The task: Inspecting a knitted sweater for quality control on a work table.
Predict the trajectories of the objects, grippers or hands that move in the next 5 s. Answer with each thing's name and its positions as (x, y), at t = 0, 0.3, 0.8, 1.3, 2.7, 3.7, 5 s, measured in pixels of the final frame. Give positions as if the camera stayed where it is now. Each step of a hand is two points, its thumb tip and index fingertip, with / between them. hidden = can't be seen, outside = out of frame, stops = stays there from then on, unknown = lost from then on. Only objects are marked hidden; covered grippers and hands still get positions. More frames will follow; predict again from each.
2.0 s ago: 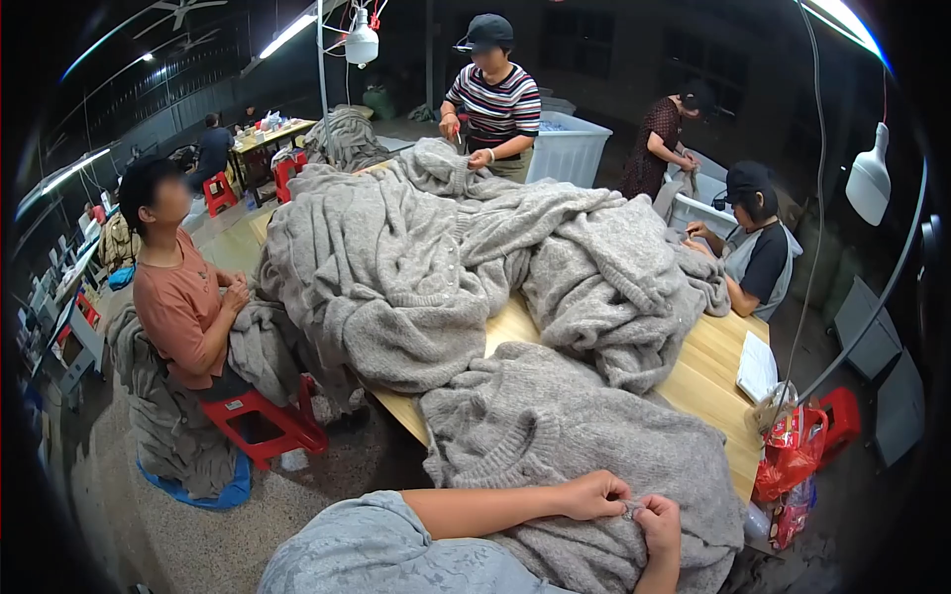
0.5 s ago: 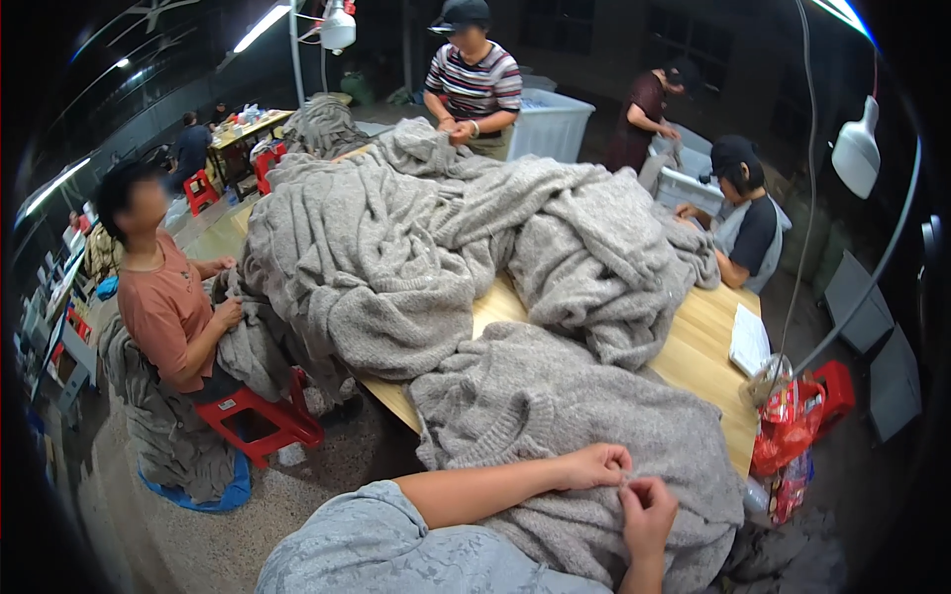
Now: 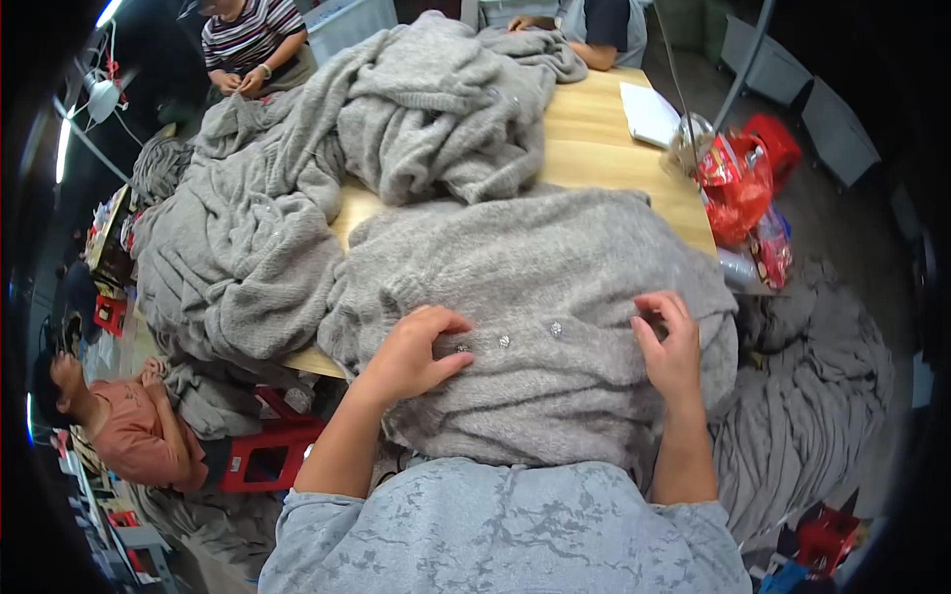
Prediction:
grey knitted button cardigan: (547, 324) (538, 324) (464, 348) (452, 341) (387, 212) (387, 212) (526, 324)
left hand: (466, 352)/(464, 328) (453, 364)/(452, 344) (439, 359)/(426, 329) (386, 299)/(373, 267) (239, 99)/(236, 105) (227, 95)/(229, 99) (429, 342)/(419, 300)
right hand: (637, 325)/(642, 304) (594, 359)/(596, 322) (606, 339)/(611, 326) (569, 323)/(574, 293) (497, 259)/(504, 257) (479, 281)/(487, 280) (694, 380)/(680, 396)

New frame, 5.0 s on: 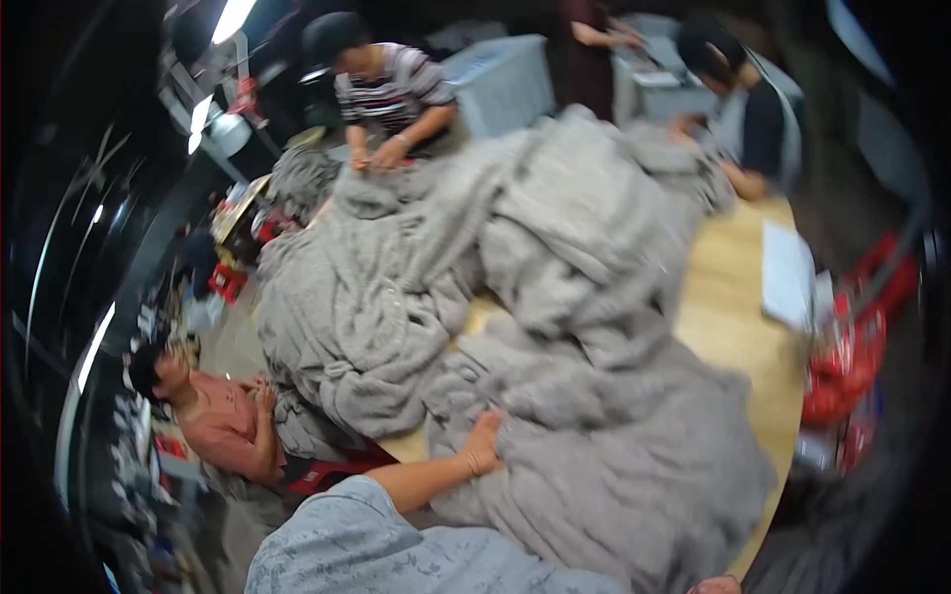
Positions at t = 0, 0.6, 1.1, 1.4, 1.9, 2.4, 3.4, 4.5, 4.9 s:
grey knitted button cardigan: (609, 468) (564, 472) (598, 466) (588, 477) (580, 508) (568, 509) (584, 567) hidden hidden
grey knitted button cardigan: hidden hidden hidden hidden hidden hidden outside (584, 489) (589, 502)
left hand: (517, 468)/(519, 429) (441, 422)/(438, 397) (481, 413)/(480, 390) (434, 463)/(439, 463) (460, 539)/(466, 504) (469, 461)/(489, 454) outside/(488, 576) (554, 547)/(585, 534) (588, 518)/(606, 506)
right hand: (705, 583)/(689, 588) outside outside outside/(687, 591) (602, 513)/(604, 495) (629, 589)/(629, 582) outside (700, 539)/(720, 511) (630, 511)/(645, 495)

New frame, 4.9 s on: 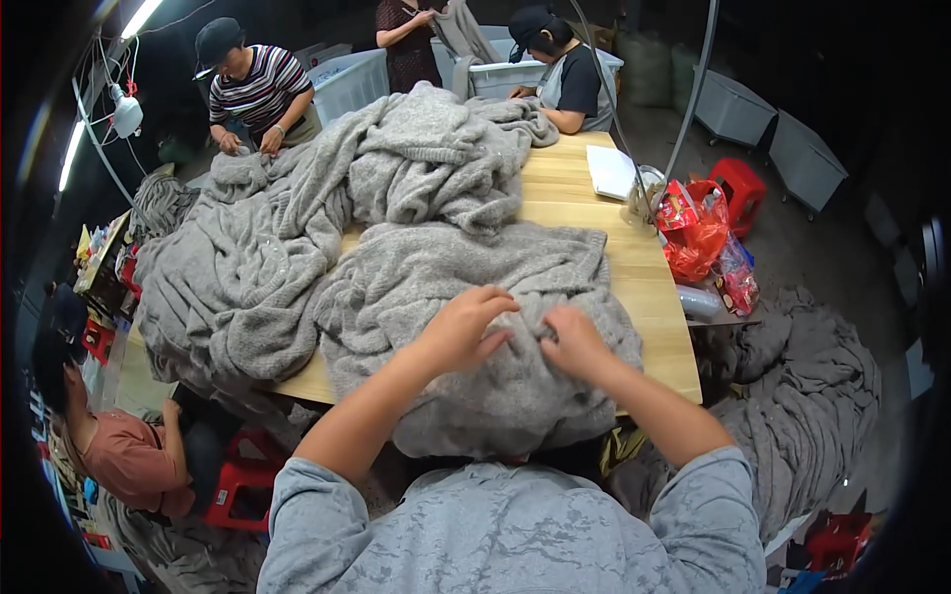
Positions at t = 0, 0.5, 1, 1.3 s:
grey knitted button cardigan: (498, 342) (519, 342) (495, 222) (481, 231)
left hand: (504, 336)/(514, 312) (539, 281)/(542, 273) (556, 155)/(562, 157) (515, 138)/(529, 140)
right hand: (541, 343)/(548, 325) (586, 410)/(582, 367) (568, 270)/(594, 199) (551, 264)/(550, 251)

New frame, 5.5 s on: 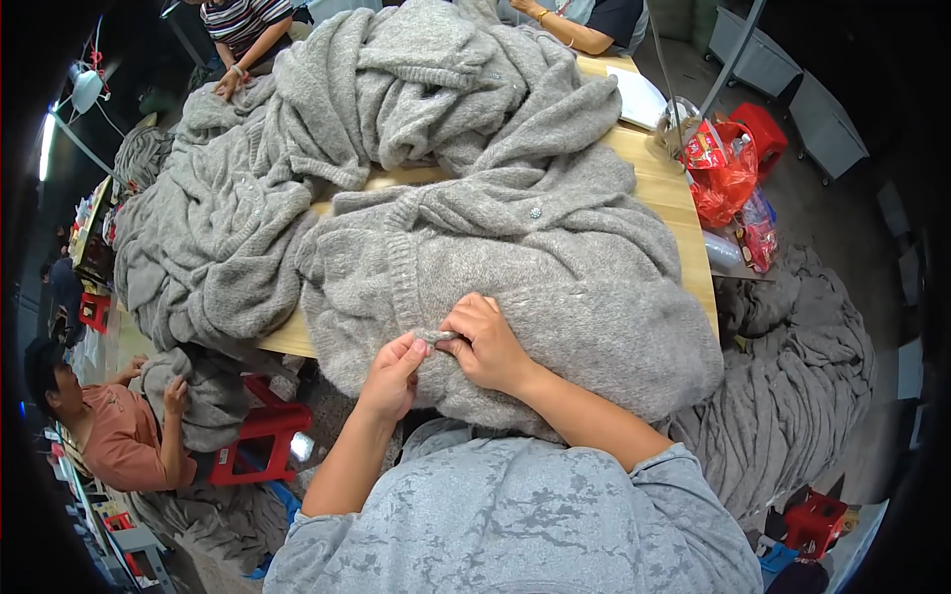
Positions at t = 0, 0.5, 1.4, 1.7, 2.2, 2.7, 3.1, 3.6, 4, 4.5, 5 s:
grey knitted button cardigan: (528, 297) (540, 301) (542, 296) (539, 293) (529, 292) (518, 283) (530, 298) (522, 300) (476, 301) (470, 303) (450, 304)
left hand: (423, 342)/(434, 340) (533, 295)/(527, 262) (564, 302)/(562, 296) (567, 302)/(565, 298) (510, 231)/(501, 207) (438, 191)/(438, 178) (399, 306)/(401, 302) (422, 303)/(414, 287) (447, 355)/(440, 342) (442, 345)/(447, 337) (421, 352)/(422, 341)
right hand: (441, 346)/(447, 336) (614, 288)/(607, 271) (582, 297)/(577, 293) (586, 297)/(579, 279) (622, 251)/(615, 225) (573, 199)/(565, 181) (646, 301)/(639, 261) (589, 323)/(589, 301) (481, 298)/(474, 288) (459, 345)/(460, 332) (414, 277)/(414, 268)

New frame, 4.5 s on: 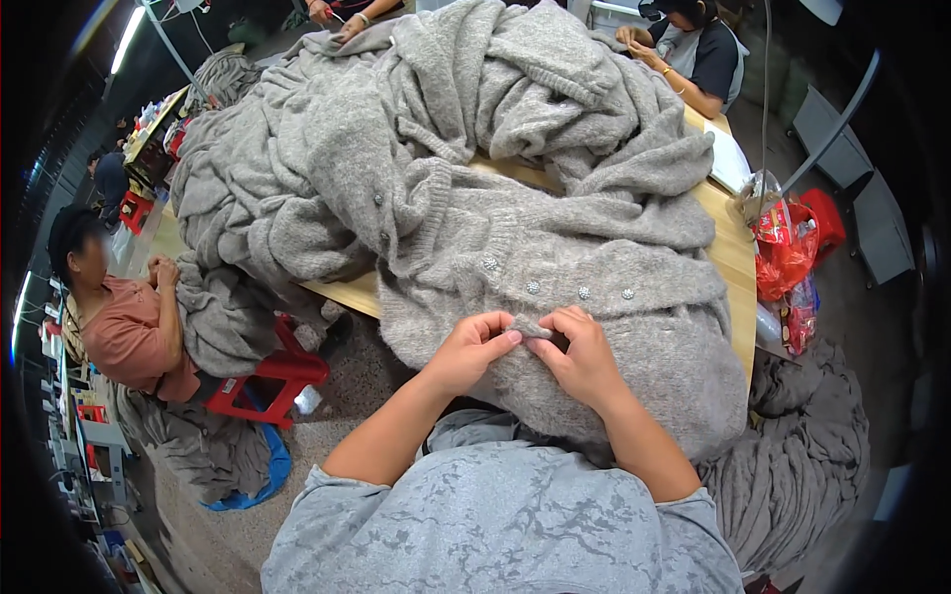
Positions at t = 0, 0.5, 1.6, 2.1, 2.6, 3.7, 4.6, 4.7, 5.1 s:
grey knitted button cardigan: (565, 304) (546, 300) (555, 305) (532, 304) (536, 308) (540, 310) (565, 315) (566, 311) (582, 317)
left hand: (521, 337)/(526, 331) (497, 339)/(501, 328) (483, 313)/(490, 298) (495, 312)/(497, 294) (500, 318)/(502, 300) (507, 310)/(502, 303) (485, 308)/(482, 285) (494, 310)/(495, 286) (536, 324)/(538, 309)
right hand: (537, 341)/(541, 329) (515, 265)/(515, 257) (491, 284)/(497, 279) (508, 290)/(508, 295) (516, 316)/(516, 301) (519, 297)/(516, 296) (580, 339)/(586, 316) (589, 344)/(598, 328) (563, 331)/(572, 316)

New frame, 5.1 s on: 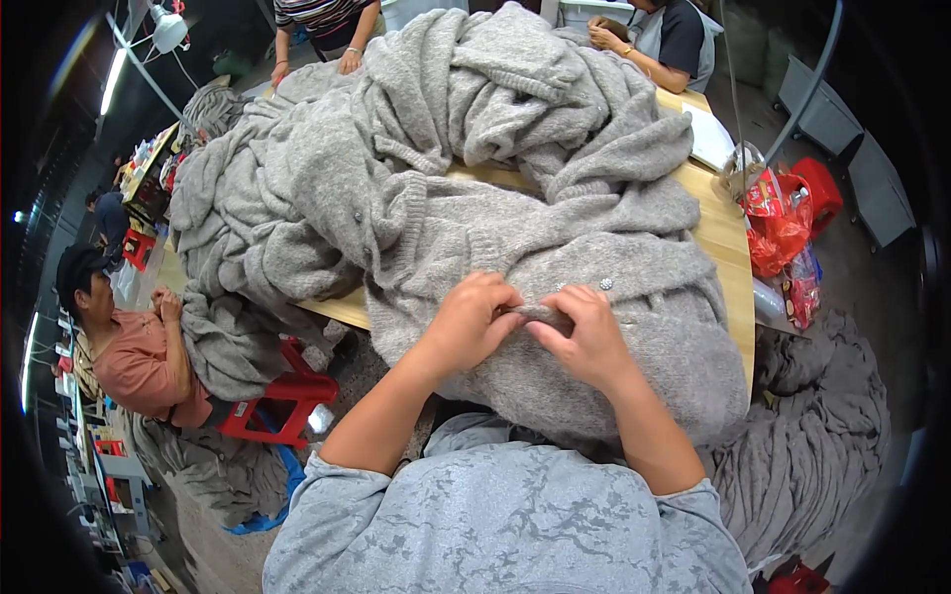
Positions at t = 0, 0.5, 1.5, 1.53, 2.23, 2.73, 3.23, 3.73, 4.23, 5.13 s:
left hand: (516, 321)/(516, 306) (521, 308)/(519, 315) (508, 344)/(509, 336) (508, 342)/(509, 333) (507, 340)/(514, 332) (513, 322)/(521, 313) (518, 313)/(521, 298) (513, 297)/(513, 293) (515, 289)/(517, 287) (575, 316)/(582, 294)
right hand: (542, 325)/(550, 309) (529, 319)/(538, 312) (538, 320)/(535, 309) (538, 309)/(535, 298) (532, 294)/(534, 288) (530, 303)/(529, 305) (536, 307)/(534, 296) (534, 305)/(529, 293) (536, 301)/(530, 301) (640, 328)/(646, 316)

